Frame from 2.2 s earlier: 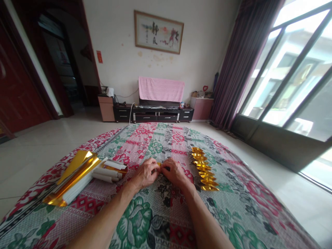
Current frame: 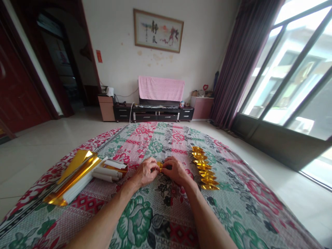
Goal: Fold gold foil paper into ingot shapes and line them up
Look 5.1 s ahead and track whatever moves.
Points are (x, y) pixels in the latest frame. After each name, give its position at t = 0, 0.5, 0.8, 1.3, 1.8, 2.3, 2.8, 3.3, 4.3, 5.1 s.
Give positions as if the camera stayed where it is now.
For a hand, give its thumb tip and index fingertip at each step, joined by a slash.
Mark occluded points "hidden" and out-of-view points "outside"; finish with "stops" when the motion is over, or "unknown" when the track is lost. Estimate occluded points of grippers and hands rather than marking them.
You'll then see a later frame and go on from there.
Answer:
left hand: (158, 170)/(160, 171) (157, 170)/(160, 171) (157, 170)/(160, 171) (156, 168)/(160, 171) (148, 167)/(153, 167) (152, 169)/(156, 172) (154, 169)/(158, 172) (153, 169)/(161, 164) (153, 168)/(159, 163) (154, 164)/(156, 167)

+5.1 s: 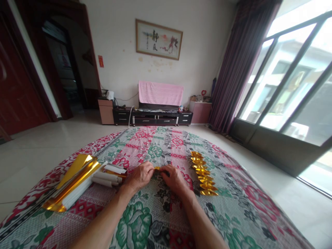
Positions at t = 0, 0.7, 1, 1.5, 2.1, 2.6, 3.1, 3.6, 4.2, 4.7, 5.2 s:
left hand: (153, 168)/(155, 172) (154, 169)/(159, 164) (153, 167)/(157, 162) (153, 167)/(157, 161) (153, 167)/(157, 168) stops

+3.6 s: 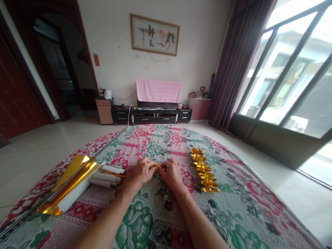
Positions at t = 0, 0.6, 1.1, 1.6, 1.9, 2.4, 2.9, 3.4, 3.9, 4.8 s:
left hand: (155, 167)/(157, 166) (151, 166)/(156, 166) (152, 167)/(156, 166) (150, 168)/(156, 167) (155, 167)/(158, 167) (155, 165)/(159, 166) (156, 159)/(159, 160) (157, 159)/(160, 159) (156, 160)/(159, 158) (159, 164)/(161, 159)
right hand: (160, 166)/(160, 167) (164, 165)/(161, 167) (166, 166)/(161, 168) (168, 167)/(161, 167) (165, 167)/(161, 167) (165, 163)/(161, 163) (165, 159)/(163, 160) (164, 158)/(162, 158) (164, 161)/(161, 158) (165, 162)/(160, 161)

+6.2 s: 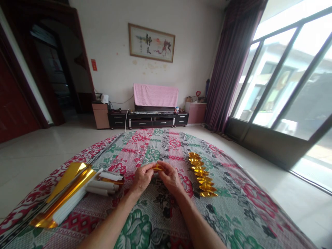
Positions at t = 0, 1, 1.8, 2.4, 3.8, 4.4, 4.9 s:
right hand: (159, 171)/(157, 162) (163, 166)/(159, 165) stops

